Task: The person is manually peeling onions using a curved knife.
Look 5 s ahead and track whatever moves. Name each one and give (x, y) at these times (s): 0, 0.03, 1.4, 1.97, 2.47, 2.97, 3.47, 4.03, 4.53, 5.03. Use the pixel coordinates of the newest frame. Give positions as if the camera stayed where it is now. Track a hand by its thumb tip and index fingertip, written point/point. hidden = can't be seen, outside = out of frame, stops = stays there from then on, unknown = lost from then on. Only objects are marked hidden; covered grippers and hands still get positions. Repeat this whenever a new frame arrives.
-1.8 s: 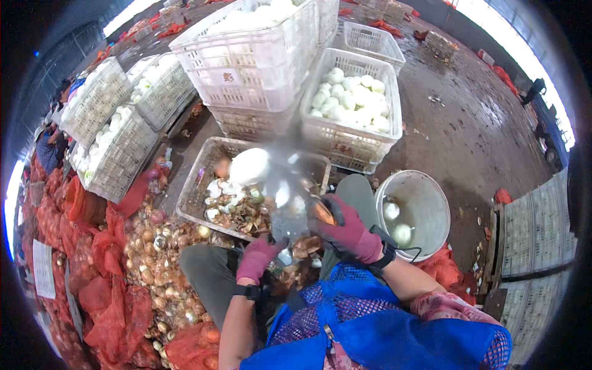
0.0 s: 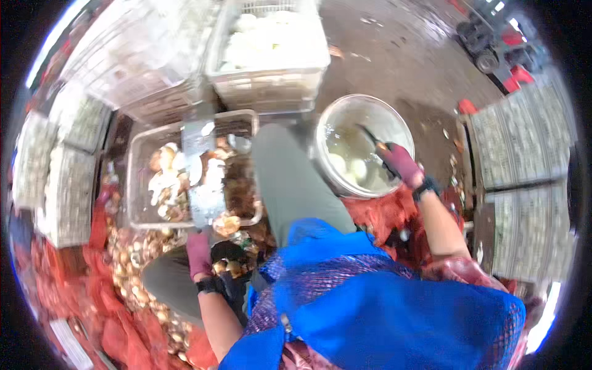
curved knife with wooden handle: (375, 140) (374, 135) (282, 105) (232, 121) (143, 192) (131, 242) (127, 261) (213, 349) (196, 329) (173, 343)
red mesh onion sack: (201, 350) (201, 350) (201, 350) (201, 350) outside outside outside outside (232, 366) outside
left hand: (208, 227)/(203, 226) (209, 227)/(204, 226) (206, 183)/(197, 186) (182, 187)/(167, 187) (213, 340)/(214, 350) (227, 349)/(228, 345) (271, 363)/(266, 356) (244, 335)/(244, 329) (262, 360)/outside (213, 344)/(209, 339)
right hand: (379, 148)/(381, 154) (378, 146)/(378, 152) (296, 136)/(293, 138) (256, 147)/(251, 144) (177, 206)/(173, 202) (160, 251)/(165, 246) (150, 271)/(153, 265) (233, 349)/(230, 338) (224, 333)/(223, 326) (215, 347)/(214, 344)

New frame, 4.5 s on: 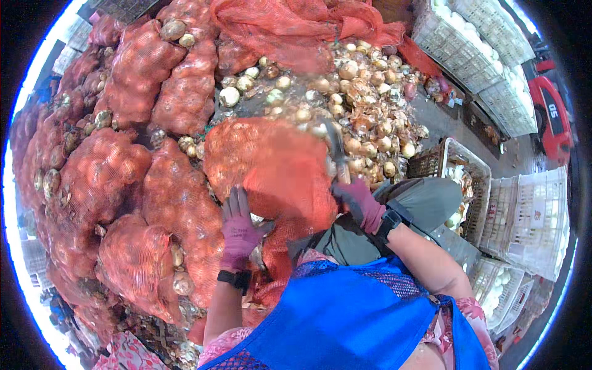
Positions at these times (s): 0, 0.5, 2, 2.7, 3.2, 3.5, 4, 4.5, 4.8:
curved knife with wooden handle: (339, 155) (385, 159) hidden (528, 165) (484, 182) (471, 170) (477, 183) (477, 183) (483, 182)
red mesh onion sack: (272, 176) (294, 177) (468, 81) (291, 92) (308, 136) (284, 40) stops
left hand: (259, 211)/(244, 191) (315, 170)/(316, 162) (377, 61)/(386, 45) (250, 109)/(249, 96) (291, 82)/(289, 79) outside (251, 221)/(241, 214) (287, 181)/(267, 164) (224, 205)/(222, 206)
right hand: (329, 196)/(330, 191) (369, 224)/(372, 224) unknown

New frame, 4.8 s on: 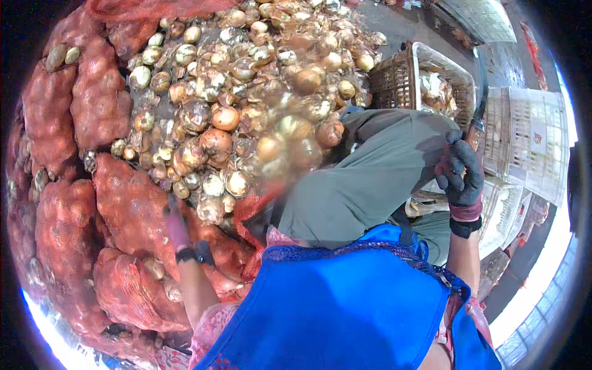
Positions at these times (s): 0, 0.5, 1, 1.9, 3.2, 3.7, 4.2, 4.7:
curved knife with wooden handle: (480, 104) (479, 108) (466, 94) (456, 203) (494, 187) (460, 206) (460, 212) (455, 215)
large orange-skinned onion: hidden hidden (234, 145) (467, 157) (477, 151) (466, 155) (458, 154) (451, 151)
left hand: (174, 198)/(174, 197) (224, 214)/(211, 194) (191, 141)/(228, 126) (475, 157)/(471, 148) (485, 160)/(481, 153) (477, 124)/(478, 143) (466, 123)/(466, 134) (470, 138)/(461, 134)
right hand: (465, 145)/(450, 141) (464, 147)/(447, 142) (446, 148)/(446, 120) (441, 239)/(450, 224) (483, 214)/(482, 202) (447, 243)/(454, 227) (445, 246)/(455, 230) (439, 249)/(448, 236)

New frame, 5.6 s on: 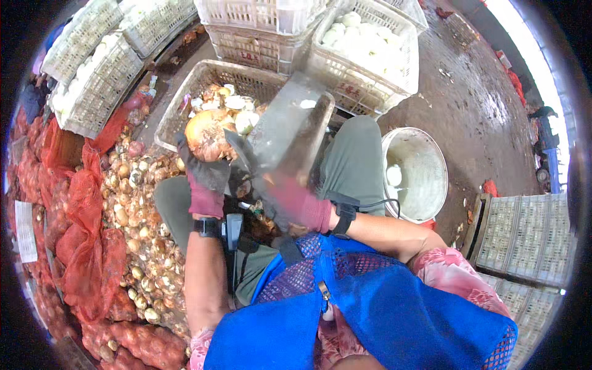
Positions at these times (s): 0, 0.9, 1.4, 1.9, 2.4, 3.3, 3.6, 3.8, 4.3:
curved knife with wooden handle: (248, 162) (254, 168) (274, 161) (237, 168) (239, 167) (188, 166) (255, 94) (265, 113) (275, 165)
large orange-skinned onion: (211, 135) (225, 140) (232, 147) (209, 133) (216, 133) (229, 144) (232, 146) (243, 153) (245, 150)
left hand: (186, 141)/(204, 124) (202, 136)/(217, 123) (203, 133)/(232, 126) (193, 141)/(193, 124) (193, 137)/(198, 123) (205, 150)/(217, 141) (235, 145)/(218, 128) (255, 166)/(227, 127) (256, 167)/(224, 133)
right hand: (266, 189)/(262, 178) (269, 194)/(261, 196) (293, 181)/(285, 182) (259, 205)/(250, 194) (254, 196)/(248, 200) (218, 198)/(219, 169) (254, 118)/(266, 87) (281, 144)/(288, 123) (291, 192)/(291, 168)

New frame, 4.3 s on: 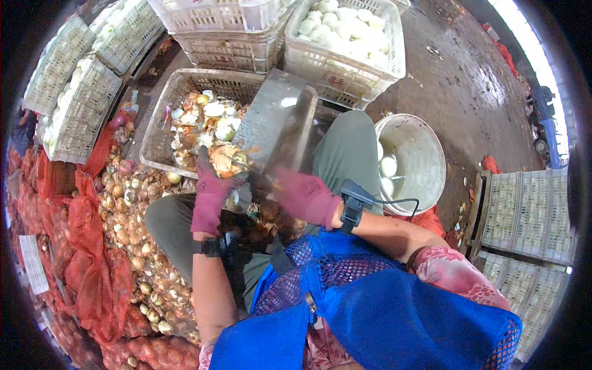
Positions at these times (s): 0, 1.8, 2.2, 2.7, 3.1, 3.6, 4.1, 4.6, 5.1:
curved knife with wooden handle: (259, 173) (241, 156) (248, 155) (240, 141) (253, 160) (216, 172) (244, 167) (230, 170) (234, 168)
large orange-skinned onion: (228, 161) (226, 160) (227, 160) (226, 156) (213, 166) (219, 162) (218, 165) stops
left hand: (241, 177)/(204, 147) (234, 174)/(210, 149) (225, 175)/(211, 153) (227, 178)/(209, 151) (217, 179)/(209, 154) (226, 183)/(208, 160) (222, 179)/(216, 168) (224, 178)/(218, 164) (230, 182)/(213, 163)
right hand: (279, 199)/(276, 174) (266, 172)/(265, 163) (266, 168)/(259, 152) (247, 158)/(246, 145) (267, 168)/(269, 152) (240, 193)/(246, 180) (263, 189)/(267, 176) (262, 186)/(262, 175) (262, 178)/(258, 166)

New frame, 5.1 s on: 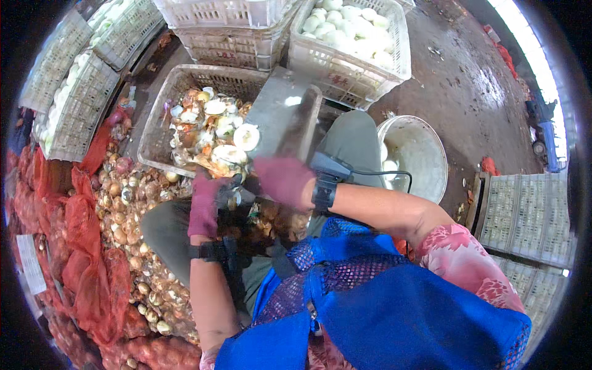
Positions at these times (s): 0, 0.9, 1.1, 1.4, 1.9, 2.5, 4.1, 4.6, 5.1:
curved knife with wooden handle: (239, 166) (266, 143) (261, 147) (271, 157) (276, 134) (285, 131) (262, 146) (309, 121) (264, 160)
large orange-skinned onion: (227, 162) (226, 160) (207, 140) hidden hidden hidden hidden hidden hidden
orange onion with white patch: hidden hidden hidden hidden (222, 324) (222, 324) (200, 306) (130, 220) (200, 158)
left hand: (234, 181)/(217, 160) (229, 173)/(222, 161) (193, 156)/(185, 156) (125, 204)/(119, 185) (254, 325)/(245, 324) (234, 324)/(226, 325) (191, 325)/(191, 305) (103, 241)/(110, 202) (157, 154)/(194, 129)
right hand: (268, 177)/(264, 165) (273, 175)/(279, 168) (271, 179)/(279, 173) (286, 185)/(289, 169) (289, 165)/(294, 148) (301, 159)/(301, 153) (285, 170)/(285, 156) (365, 155)/(348, 130) (316, 197)/(303, 166)

